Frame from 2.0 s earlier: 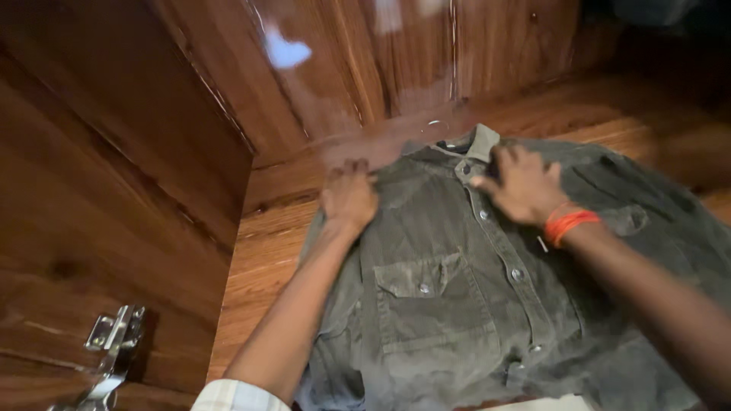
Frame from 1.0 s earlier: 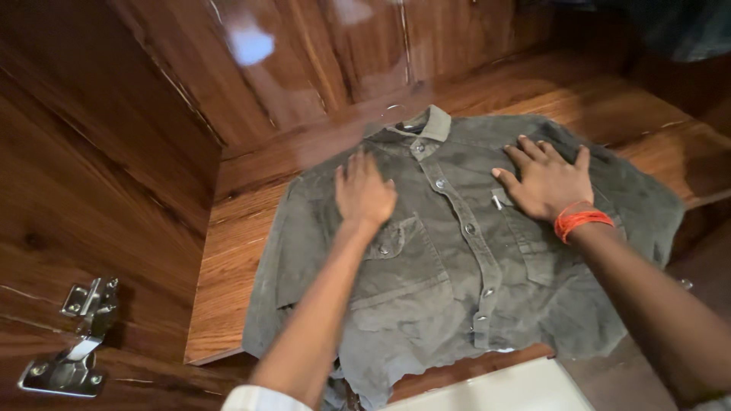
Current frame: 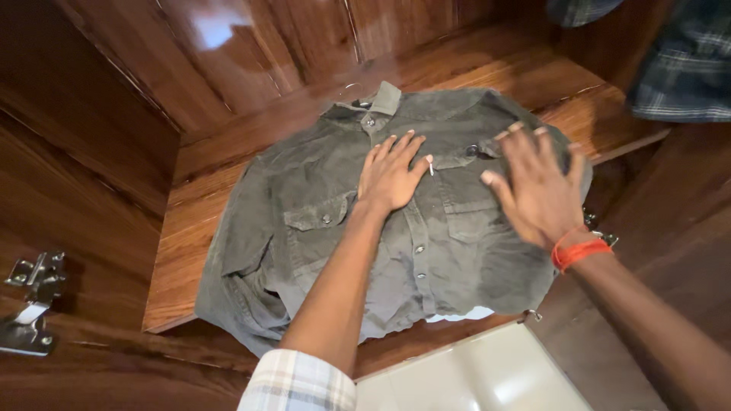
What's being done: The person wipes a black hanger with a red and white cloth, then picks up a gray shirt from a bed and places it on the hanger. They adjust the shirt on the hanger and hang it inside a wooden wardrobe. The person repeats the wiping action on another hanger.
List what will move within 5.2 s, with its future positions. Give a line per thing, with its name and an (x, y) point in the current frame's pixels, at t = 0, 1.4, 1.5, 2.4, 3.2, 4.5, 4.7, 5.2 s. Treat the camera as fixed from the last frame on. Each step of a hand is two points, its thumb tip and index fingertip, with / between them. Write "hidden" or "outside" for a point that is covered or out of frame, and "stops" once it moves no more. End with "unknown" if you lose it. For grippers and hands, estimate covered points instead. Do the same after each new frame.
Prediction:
gray button-up shirt: (411, 223) (379, 196) (379, 196) (386, 210) (402, 213) (408, 221) (406, 220) (392, 214)
left hand: (429, 160)/(420, 136) (271, 239)/(242, 213) (277, 238)/(245, 212) (260, 224)/(260, 217) (172, 243)/(163, 243) (264, 180)/(271, 167) (262, 178)/(266, 165) (264, 182)/(261, 158)
right hand: (488, 176)/(505, 137) (421, 172)/(420, 147) (419, 169)/(418, 144) (335, 181)/(335, 154) (246, 233)/(262, 195) (265, 232)/(273, 205) (277, 207)/(277, 182) (315, 187)/(312, 161)

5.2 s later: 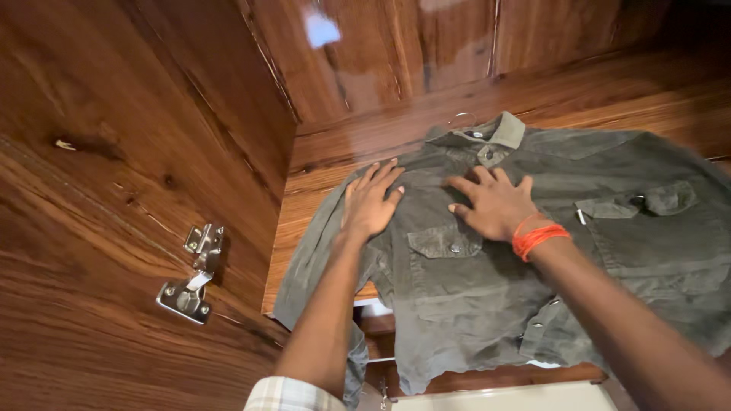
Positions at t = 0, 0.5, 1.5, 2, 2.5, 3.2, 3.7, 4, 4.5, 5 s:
gray button-up shirt: (525, 251) (523, 251) (513, 286) (586, 321) (595, 399) outside outside outside outside outside
black hanger with metal hook: (476, 134) (476, 134) (511, 164) hidden outside hidden hidden hidden hidden hidden
left hand: (401, 192)/(401, 169) (396, 175)/(393, 166) (407, 195)/(398, 180) (425, 231)/(434, 216) (413, 233)/(413, 227) (504, 242)/(521, 226) (599, 218)/(569, 195) (667, 276)/(662, 269) (620, 324)/(624, 296) (541, 301)/(533, 288)
right hand: (452, 207)/(451, 181) (539, 149)/(545, 135) (538, 160)/(542, 165) (676, 190)/(655, 183) (675, 208)/(655, 187) outside/(692, 188) outside outside outside outside

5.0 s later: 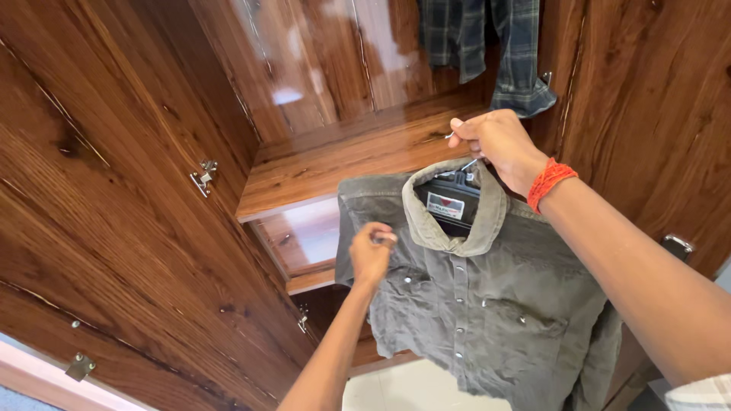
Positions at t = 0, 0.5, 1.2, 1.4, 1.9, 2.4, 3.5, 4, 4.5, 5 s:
gray button-up shirt: (474, 299) (489, 306) (494, 309) (488, 310) (486, 313) (495, 329) (494, 322) (485, 325) (503, 335) (489, 319)
black hanger with metal hook: (456, 186) (465, 200) (470, 212) (470, 212) (468, 213) (468, 225) (483, 229) (487, 229) (496, 230) (486, 213)
left hand: (395, 236)/(391, 230) (396, 199)/(400, 193) (399, 197)/(392, 207) (395, 198)/(391, 201) (395, 199)/(389, 208) (405, 223)/(406, 219) (431, 207)/(430, 208) (431, 205)/(420, 216) (377, 246)/(382, 233) (427, 210)/(425, 208)
right hand: (452, 123)/(453, 145) (454, 139)/(461, 163) (449, 179)/(473, 196) (452, 181)/(476, 197) (451, 174)/(473, 195) (445, 181)/(467, 201) (470, 215)/(478, 206) (469, 194)/(502, 198) (479, 195)/(505, 199) (496, 170)/(501, 166)

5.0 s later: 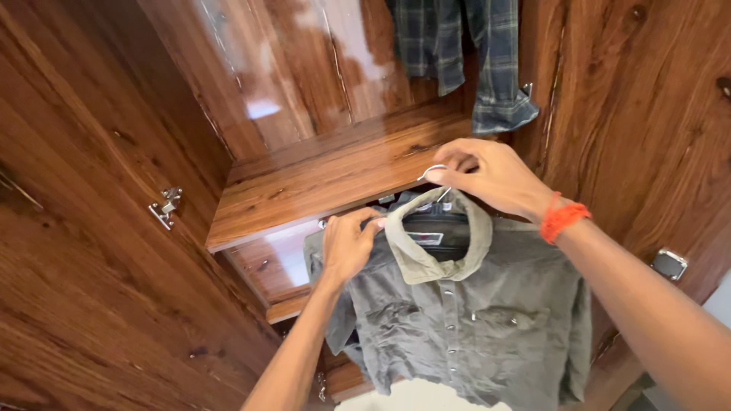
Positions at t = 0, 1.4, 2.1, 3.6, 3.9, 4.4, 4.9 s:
gray button-up shirt: (452, 320) (457, 325) (459, 318) (464, 314) (480, 319) (448, 309) (458, 302)
black hanger with metal hook: (436, 218) (417, 226) (422, 214) (450, 210) (438, 213) (427, 206) (428, 183)
left hand: (383, 221)/(382, 219) (389, 195)/(382, 205) (368, 231)/(367, 229) (311, 234)/(314, 236) (345, 247)/(339, 234) (336, 232)/(338, 226) (328, 208)/(331, 204)
right hand: (439, 176)/(444, 172) (479, 232)/(475, 217) (500, 221)/(501, 210) (515, 223)/(505, 215) (504, 219)/(499, 208) (526, 218)/(526, 217) (526, 193)/(532, 198)

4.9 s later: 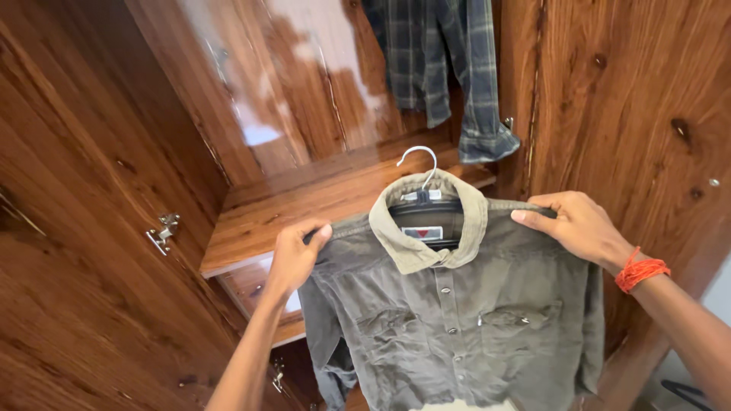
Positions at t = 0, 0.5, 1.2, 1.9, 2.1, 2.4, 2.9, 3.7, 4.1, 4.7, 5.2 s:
gray button-up shirt: (452, 322) (454, 300) (437, 249) (396, 132) (390, 103) (380, 71) (369, 9) outside outside outside outside
black hanger with metal hook: (424, 205) (402, 193) (388, 166) (312, 23) outside outside outside outside outside outside outside
left hand: (328, 227)/(332, 223) (376, 195)/(387, 189) (369, 182)/(373, 158) (299, 59)/(310, 66) (297, 23)/(307, 32) outside outside outside outside outside outside
right hand: (517, 217)/(523, 223) (498, 186)/(507, 186) (459, 163)/(483, 149) (461, 20)/(460, 32) outside/(459, 6) outside outside outside outside outside outside

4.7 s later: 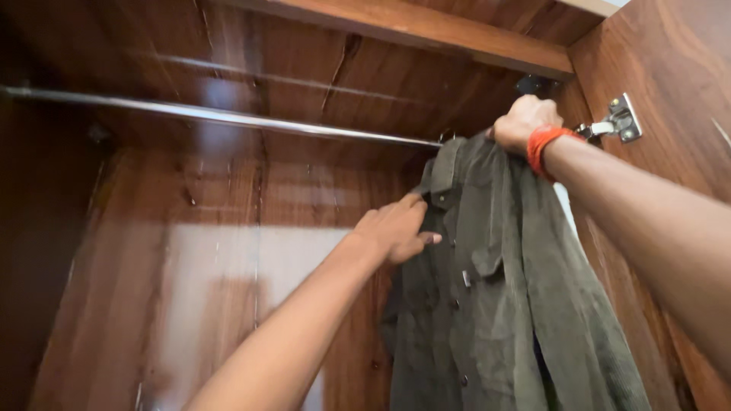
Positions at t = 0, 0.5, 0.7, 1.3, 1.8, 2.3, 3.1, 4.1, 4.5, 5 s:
gray button-up shirt: (491, 280) (483, 280) (481, 277) (514, 294) (514, 306) (508, 306) (484, 298) (512, 328) (528, 345) (538, 365)
black hanger with metal hook: (447, 137) (455, 134) (459, 133) (477, 128) (477, 128) (477, 128) hidden hidden hidden hidden
left hand: (436, 236)/(418, 207) (444, 218)/(425, 195) (456, 215)/(430, 198) (495, 249)/(489, 254) (522, 287)/(503, 278) (575, 345)/(549, 349) (529, 296)/(549, 295) (516, 352)/(533, 387) (554, 391)/outside outside
right hand: (486, 132)/(516, 127) (471, 130)/(500, 118) (470, 122)/(497, 110) (501, 181)/(548, 144) (546, 236)/(566, 218) (595, 272)/(628, 259) (619, 300)/(599, 298) (701, 383)/(681, 380) outside outside

